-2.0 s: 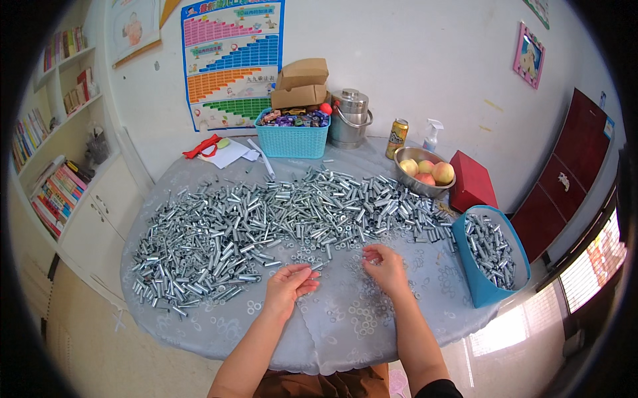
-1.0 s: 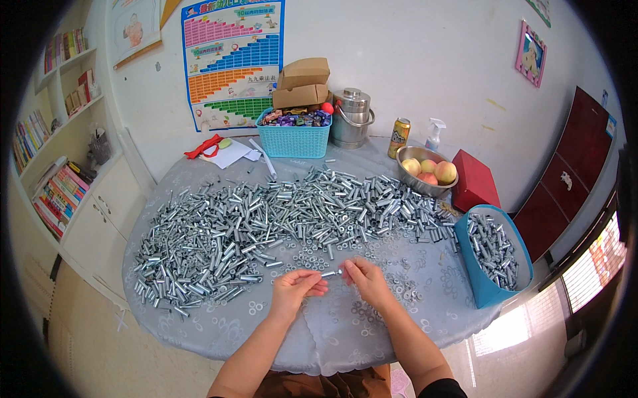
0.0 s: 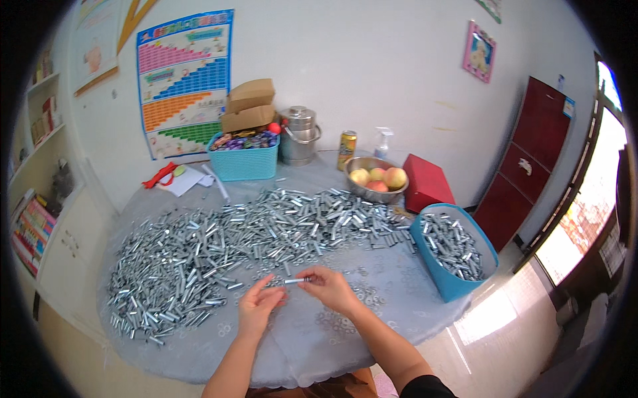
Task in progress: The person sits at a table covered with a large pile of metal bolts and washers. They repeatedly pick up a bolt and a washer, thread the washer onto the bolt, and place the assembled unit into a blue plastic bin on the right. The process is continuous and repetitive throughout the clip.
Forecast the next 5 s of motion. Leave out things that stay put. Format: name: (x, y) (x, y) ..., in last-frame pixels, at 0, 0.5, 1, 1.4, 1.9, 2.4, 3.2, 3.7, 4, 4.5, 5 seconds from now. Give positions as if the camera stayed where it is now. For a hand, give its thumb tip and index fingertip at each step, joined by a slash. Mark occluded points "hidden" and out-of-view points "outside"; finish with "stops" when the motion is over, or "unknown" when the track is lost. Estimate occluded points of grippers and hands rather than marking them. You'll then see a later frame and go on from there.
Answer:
silver bolt with sleeve: (294, 281) (458, 236) hidden hidden hidden hidden hidden hidden hidden hidden hidden
silver metal bolt: hidden hidden hidden hidden hidden (212, 308) (265, 296) (278, 301) (263, 291) (260, 292) (266, 294)
silver metal sleeve: hidden hidden hidden hidden (304, 279) (293, 285) (290, 290) (286, 298) (267, 288) (264, 288) (270, 290)
left hand: (277, 292)/(275, 280) (255, 284)/(256, 276) (246, 280)/(247, 274) (219, 275)/(219, 268) (196, 301)/(193, 299) (217, 309)/(211, 307) (257, 295)/(255, 292) (273, 302)/(275, 297) (256, 295)/(258, 291) (254, 295)/(254, 292) (259, 297)/(260, 293)
right hand: (304, 283)/(302, 275) (461, 237)/(462, 232) (422, 242)/(421, 237) (294, 278)/(288, 270) (303, 282)/(301, 277) (298, 291)/(295, 277) (295, 294)/(298, 283) (289, 302)/(288, 292) (326, 266)/(325, 257) (332, 276)/(335, 272) (325, 277)/(330, 273)

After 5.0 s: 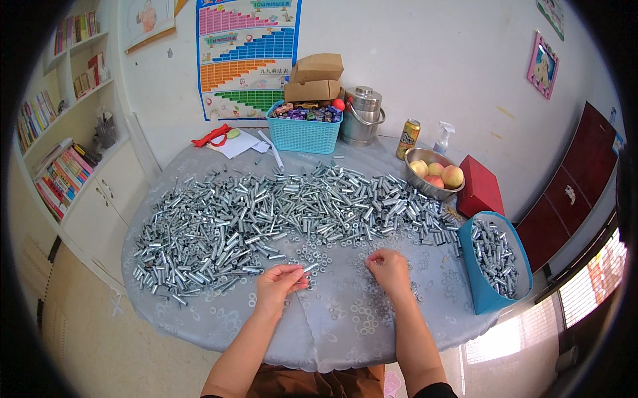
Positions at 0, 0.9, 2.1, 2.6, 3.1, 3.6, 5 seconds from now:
silver metal bolt: (306, 270) (316, 277) (280, 259) (300, 277) (306, 284) (298, 278) hidden
silver metal sleeve: (311, 267) (321, 275) (283, 255) (305, 274) (311, 284) (303, 278) hidden
small metal washer: (368, 260) (333, 270) hidden hidden hidden hidden hidden
small metal nut: hidden hidden (311, 284) (325, 271) (324, 282) (315, 277) hidden
left hand: (299, 272)/(300, 268) (307, 278)/(311, 276) (270, 260)/(276, 256) (290, 276)/(294, 274) (295, 283)/(299, 280) (290, 280)/(292, 276) (280, 274)/(285, 268)
right hand: (368, 263)/(374, 260) (339, 271)/(335, 265) (316, 289)/(314, 280) (326, 277)/(326, 271) (326, 280)/(325, 281) (327, 275)/(320, 276) (443, 231)/(445, 222)

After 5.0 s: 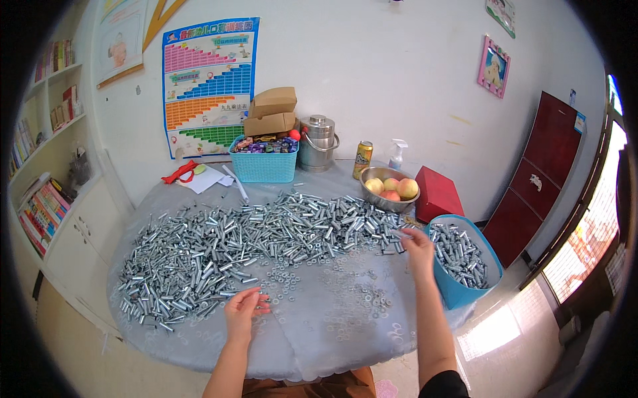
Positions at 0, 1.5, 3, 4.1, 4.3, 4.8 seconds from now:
silver metal bolt: hidden hidden (281, 293) (255, 279) stops
silver metal sleeve: hidden (239, 291) (291, 292) (260, 277) stops
left hand: (256, 295)/(259, 289) (202, 312)/(201, 312) (275, 294)/(276, 292) (248, 283)/(249, 279) stops
right hand: (402, 240)/(403, 232) (242, 294)/(241, 288) (301, 298)/(294, 274) (296, 300)/(295, 297) (285, 302)/(286, 297) (281, 301)/(284, 296)

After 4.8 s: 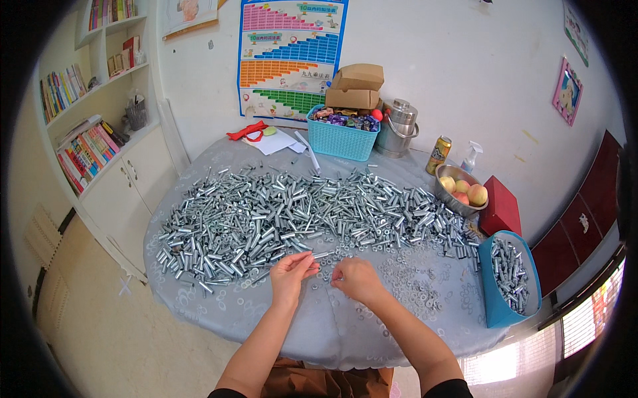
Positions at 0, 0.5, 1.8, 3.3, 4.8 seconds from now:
silver metal bolt: (316, 257) hidden (332, 270) (331, 270) hidden
silver metal sleeve: (322, 255) hidden (337, 270) (336, 268) hidden
small metal nut: hidden hidden hidden (347, 283) (351, 269)
right hand: (334, 282)/(338, 278) (350, 300)/(351, 291) (353, 274)/(357, 271) (350, 287)/(352, 277) (364, 266)/(352, 267)

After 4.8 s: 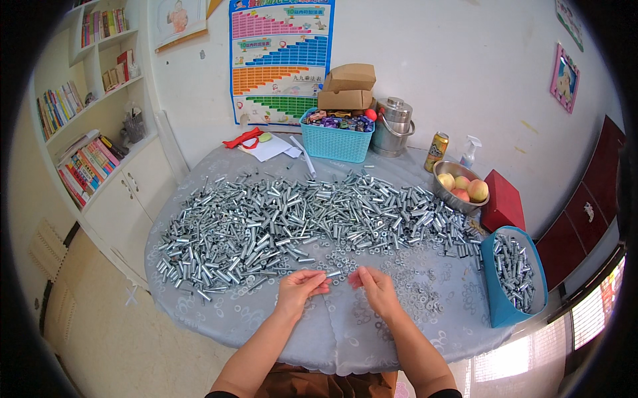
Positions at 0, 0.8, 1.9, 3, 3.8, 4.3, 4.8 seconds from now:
silver metal bolt: hidden (330, 276) (495, 237) hidden hidden hidden hidden
silver metal sleeve: hidden (335, 276) (493, 234) hidden hidden hidden hidden
silver metal bolt: hidden hidden hidden hidden hidden (333, 278) (346, 276)
silver metal sleeve: hidden hidden hidden (361, 246) (360, 268) (371, 262) (366, 267)
right hand: (360, 269)/(349, 271) (362, 269)/(349, 271) (496, 245)/(500, 241) (368, 251)/(366, 244) (363, 275)/(362, 268) (373, 269)/(373, 257) (364, 275)/(362, 263)

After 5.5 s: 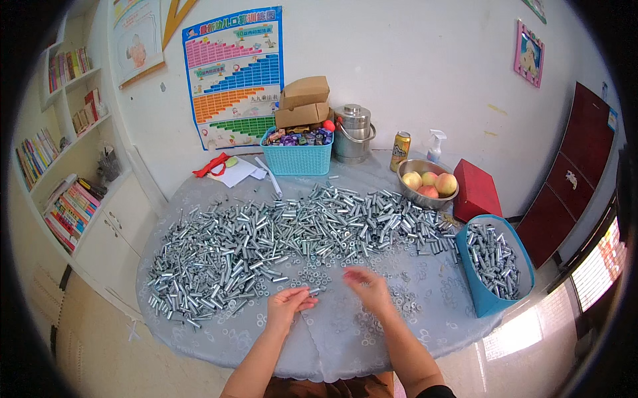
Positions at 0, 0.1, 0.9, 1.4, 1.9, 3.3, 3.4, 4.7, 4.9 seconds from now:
small metal washer: hidden hidden (364, 289) (335, 293) (332, 292) hidden hidden hidden hidden
right hand: (348, 282)/(347, 272) (368, 273)/(367, 266) (366, 291)/(368, 284) (338, 295)/(339, 291) (336, 293)/(335, 290) (334, 288)/(337, 283) (335, 288)/(338, 283) (333, 285)/(327, 286) (333, 284)/(328, 279)

